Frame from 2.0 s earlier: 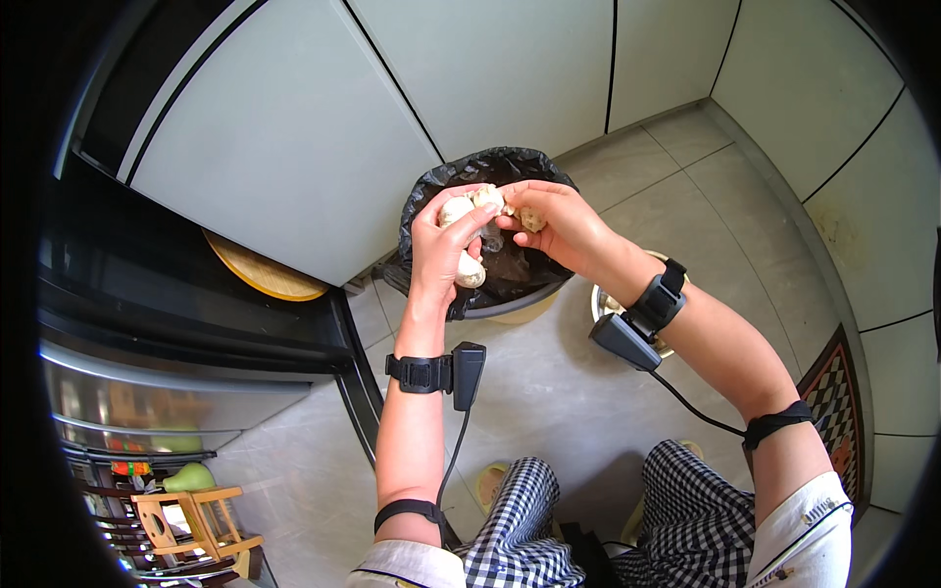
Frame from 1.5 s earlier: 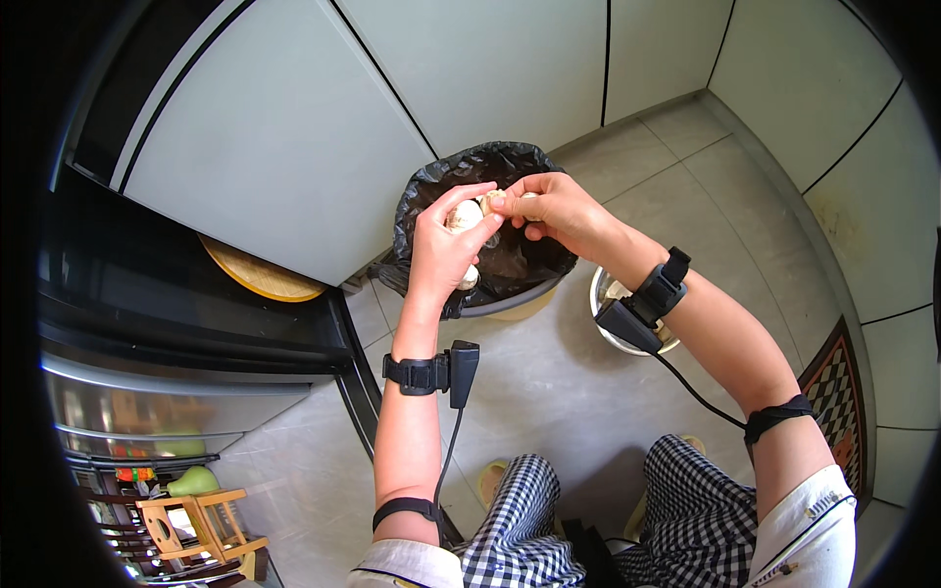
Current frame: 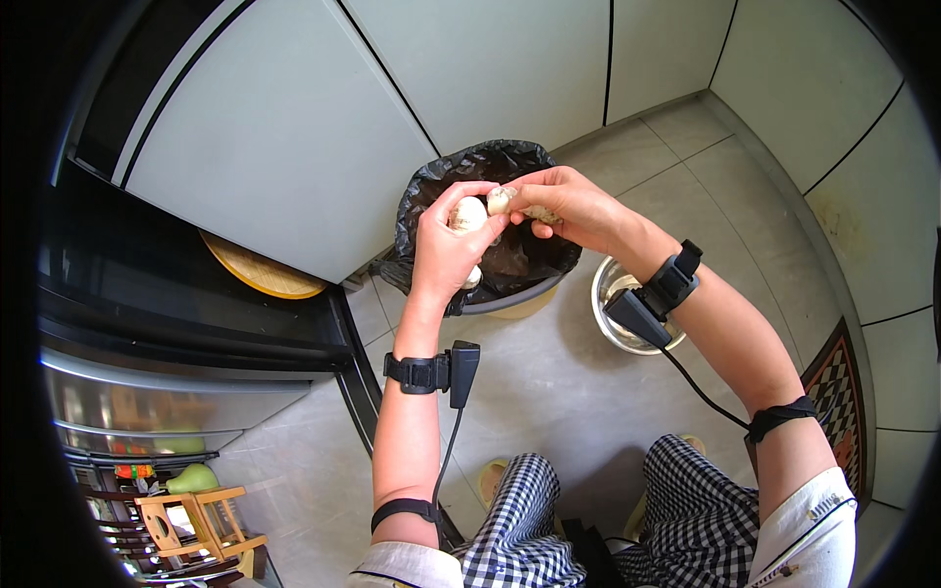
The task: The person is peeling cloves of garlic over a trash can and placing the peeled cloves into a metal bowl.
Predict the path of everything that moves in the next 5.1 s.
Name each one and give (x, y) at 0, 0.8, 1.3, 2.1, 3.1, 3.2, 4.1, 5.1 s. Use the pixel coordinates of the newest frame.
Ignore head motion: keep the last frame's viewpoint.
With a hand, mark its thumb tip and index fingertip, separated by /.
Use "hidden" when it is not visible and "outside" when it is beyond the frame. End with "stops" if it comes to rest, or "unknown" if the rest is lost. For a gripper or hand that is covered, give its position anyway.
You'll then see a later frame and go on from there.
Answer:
bunch of garlic cloves: (515, 204) (510, 201) (519, 202) (518, 205) (519, 211) (520, 211) (534, 191) (549, 177)
left hand: (509, 212)/(500, 186) (501, 205)/(491, 181) (502, 205)/(494, 206) (499, 205)/(489, 206) (498, 205)/(492, 208) (497, 206)/(492, 208) (503, 199)/(497, 196) (513, 196)/(503, 202)
right hand: (505, 195)/(498, 206) (492, 192)/(489, 202) (498, 220)/(509, 199) (505, 213)/(504, 193) (510, 218)/(504, 200) (510, 218)/(504, 200) (521, 168)/(515, 184) (555, 139)/(528, 145)

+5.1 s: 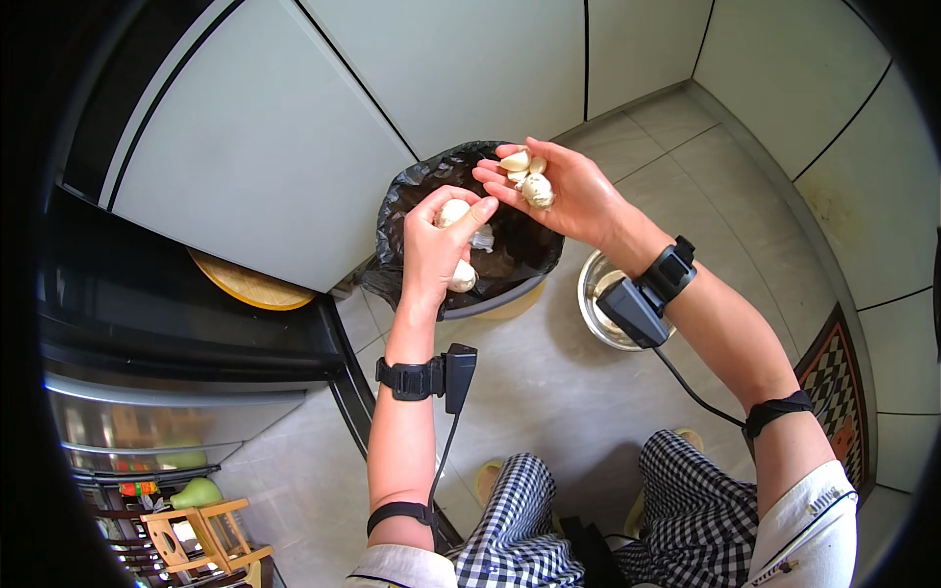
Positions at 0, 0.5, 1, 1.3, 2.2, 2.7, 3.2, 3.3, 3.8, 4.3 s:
bunch of garlic cloves: (528, 176) (522, 177) (528, 184) (495, 196) (497, 194) (481, 190) (477, 207) (483, 203) (498, 197) (482, 198)
white garlic bulb: (454, 215) (492, 214) (436, 209) (451, 213) (457, 215) (447, 215) (436, 222) (440, 220) stops
white garlic bulb: (462, 276) (496, 277) (448, 271) (458, 278) (469, 278) (463, 274) (437, 284) (442, 283) (456, 278) (451, 278)
left hand: (492, 198)/(483, 204) (533, 202)/(516, 194) (479, 199)/(461, 187) (491, 211)/(476, 194) (494, 206)/(485, 193) (485, 205)/(474, 195) (470, 221)/(459, 206) (477, 220)/(465, 205) (487, 211)/(471, 196) (477, 212)/(465, 195)
right hand: (532, 138)/(505, 146) (530, 138)/(502, 142) (525, 140)/(509, 161) (482, 195)/(485, 203) (483, 189)/(489, 198) (473, 176)/(475, 189) (475, 205)/(478, 193) (472, 209)/(481, 203) (493, 164)/(498, 194) (472, 199)/(481, 217)

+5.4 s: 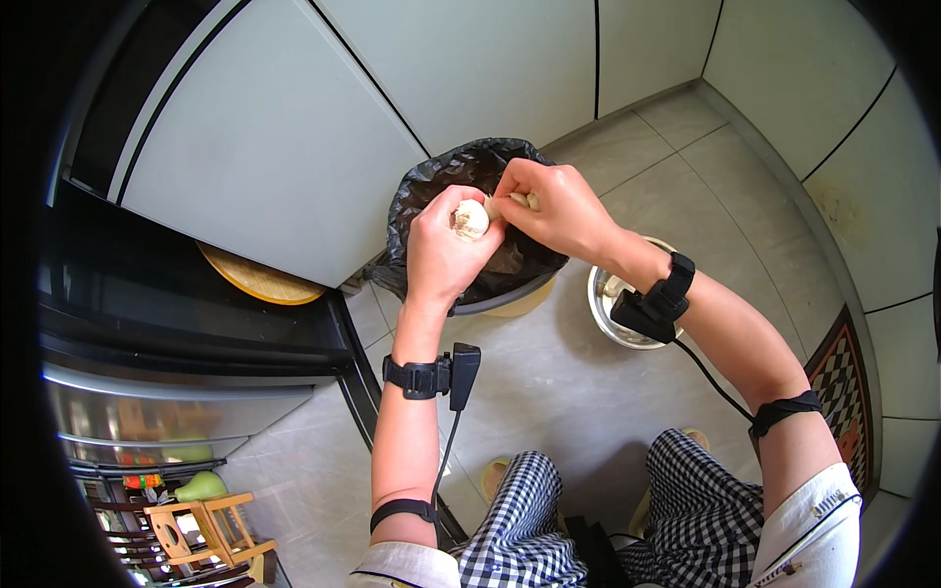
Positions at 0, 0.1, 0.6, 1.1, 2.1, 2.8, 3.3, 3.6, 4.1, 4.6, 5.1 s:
bunch of garlic cloves: (515, 201) (507, 211) (501, 199) (506, 212) (523, 222) (512, 210) (512, 213) (514, 217) (515, 220) (531, 207) (530, 194)
left hand: (493, 214)/(480, 197) (486, 212)/(471, 197) (491, 213)/(485, 193) (503, 227)/(496, 205) (511, 233)/(506, 211) (506, 219)/(500, 207) (504, 228)/(498, 212) (510, 233)/(497, 220) (508, 238)/(498, 221) (510, 217)/(503, 210) (491, 217)/(489, 211)
right hand: (499, 208)/(505, 199) (503, 215)/(505, 207) (489, 201)/(494, 213) (504, 212)/(508, 221) (513, 212)/(517, 232) (508, 228)/(513, 218) (499, 215)/(513, 221) (503, 223)/(514, 229) (508, 224)/(517, 232) (524, 193)/(535, 211) (524, 174)/(523, 193)

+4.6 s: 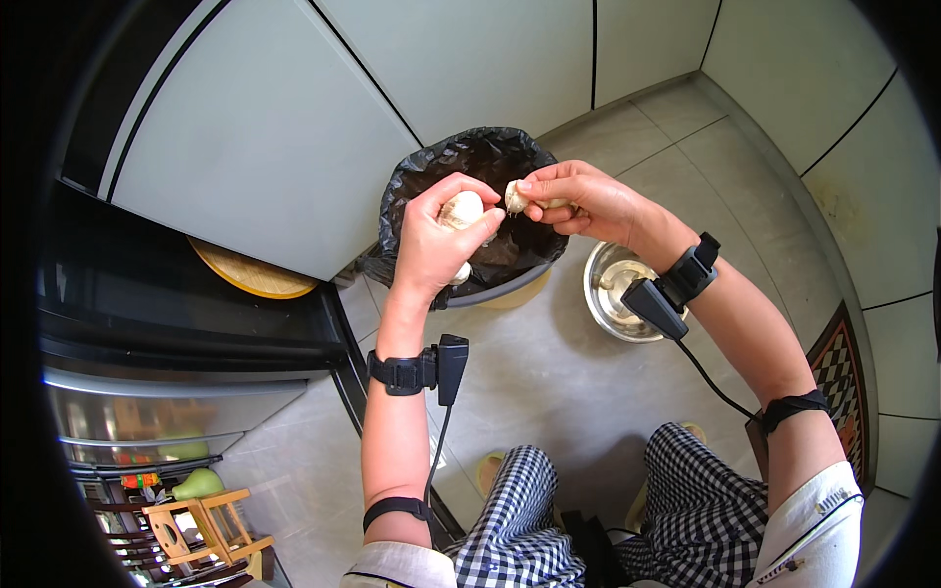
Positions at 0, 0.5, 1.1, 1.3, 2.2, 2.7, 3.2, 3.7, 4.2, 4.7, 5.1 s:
bunch of garlic cloves: (525, 197) (524, 184) (519, 191) (521, 188) (545, 193) (646, 287) hidden hidden hidden hidden hidden
white garlic bulb: (462, 210) (456, 213) (457, 208) (460, 208) (466, 209) (454, 206) (412, 176) (432, 214) (455, 211) (448, 218) (453, 226)
white garlic bulb: (460, 272) (457, 272) (461, 270) (463, 272) (466, 274) (448, 271) (453, 227) (486, 171) (480, 186) (470, 201) (482, 209)
left hand: (504, 207)/(496, 200) (485, 207)/(482, 201) (498, 201)/(490, 194) (498, 200)/(488, 194) (505, 201)/(484, 194) (469, 207)/(465, 185) (406, 170)/(419, 169) (483, 195)/(461, 163) (500, 199)/(474, 170) (481, 216)/(467, 171) (493, 231)/(479, 192)
right hand: (518, 183)/(530, 201) (518, 163)/(517, 182) (511, 189)/(495, 184) (508, 194)/(494, 184) (567, 191)/(554, 206) (650, 268)/(642, 262) (448, 232)/(461, 211) (495, 166)/(484, 155) (486, 175)/(478, 167) (493, 196)/(477, 176) (507, 197)/(516, 194)

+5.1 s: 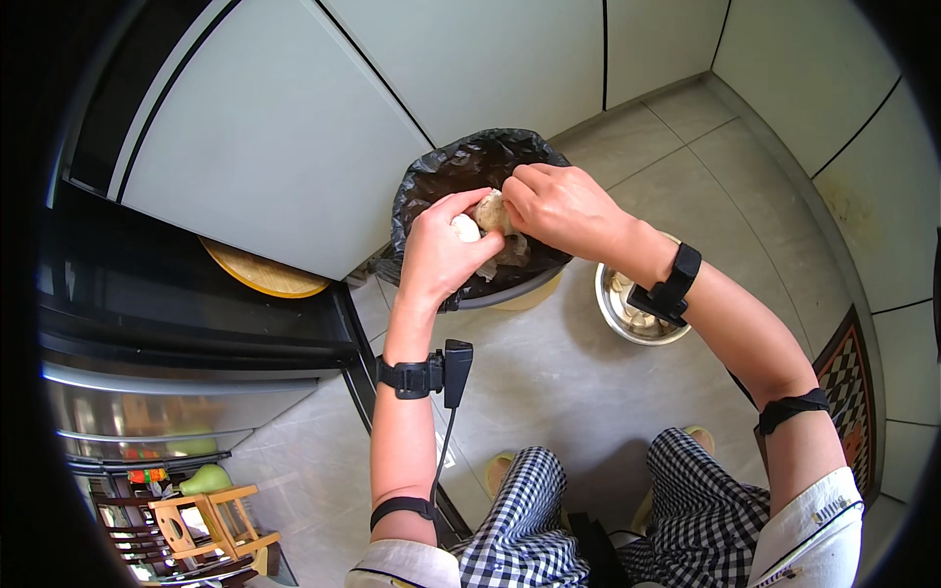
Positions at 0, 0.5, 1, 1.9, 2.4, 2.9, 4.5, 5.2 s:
white garlic bulb: (465, 228) (470, 241) (455, 220) (471, 228) (467, 215) (445, 223) (463, 226) (457, 223)
white garlic bulb: (494, 212) (506, 235) (486, 204) (497, 192) (495, 192) (468, 186) (501, 209) (497, 208)
left hand: (504, 234)/(490, 194) (513, 259)/(511, 215) (502, 221)/(488, 179) (497, 189)/(497, 173) (502, 191)/(497, 172) (469, 191)/(466, 168) (507, 220)/(491, 196) (503, 220)/(489, 192)
right hand: (519, 200)/(527, 198) (547, 162)/(547, 152) (514, 192)/(509, 189) (520, 188)/(534, 188) (525, 172)/(536, 168) (522, 177)/(509, 167) (506, 174)/(506, 181) (498, 194)/(496, 188)

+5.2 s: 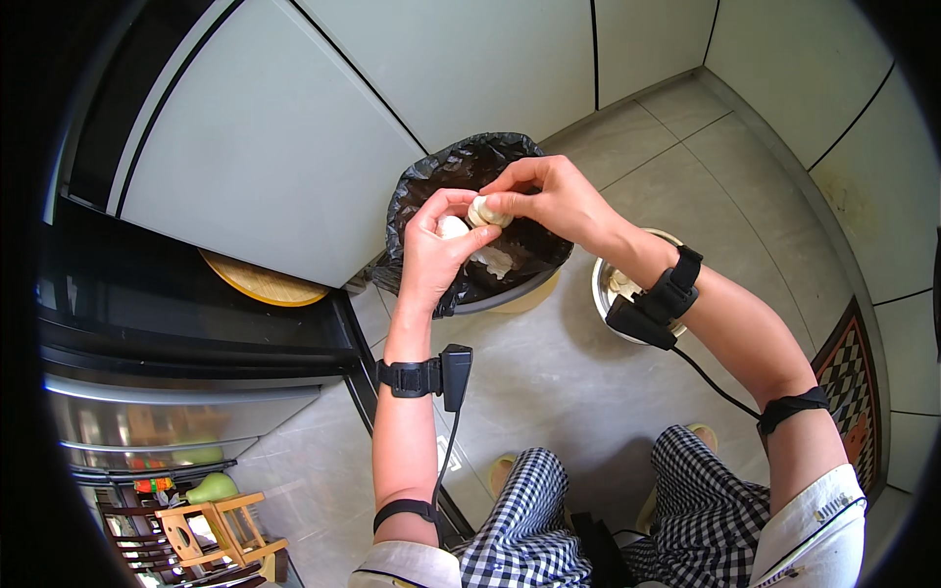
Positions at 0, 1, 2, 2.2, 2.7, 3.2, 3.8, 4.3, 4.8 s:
white garlic bulb: (451, 228) (448, 227) (447, 236) (450, 235) (447, 227) (455, 227) (473, 238) (445, 228) (464, 235)
white garlic bulb: (490, 212) (488, 209) (484, 213) (490, 209) (489, 208) (486, 203) (505, 226) (478, 213) (497, 217)
left hand: (496, 224)/(482, 196) (495, 225)/(480, 193) (487, 224)/(477, 195) (488, 219)/(481, 194) (490, 215)/(475, 185) (506, 218)/(485, 178) (514, 240)/(492, 212) (487, 230)/(473, 199) (509, 234)/(499, 197)
right hand: (490, 198)/(488, 193) (522, 174)/(515, 170) (497, 189)/(491, 191) (505, 193)/(497, 191) (498, 203)/(495, 189) (522, 182)/(526, 180) (506, 210)/(507, 204) (521, 200)/(500, 169) (507, 212)/(510, 203)

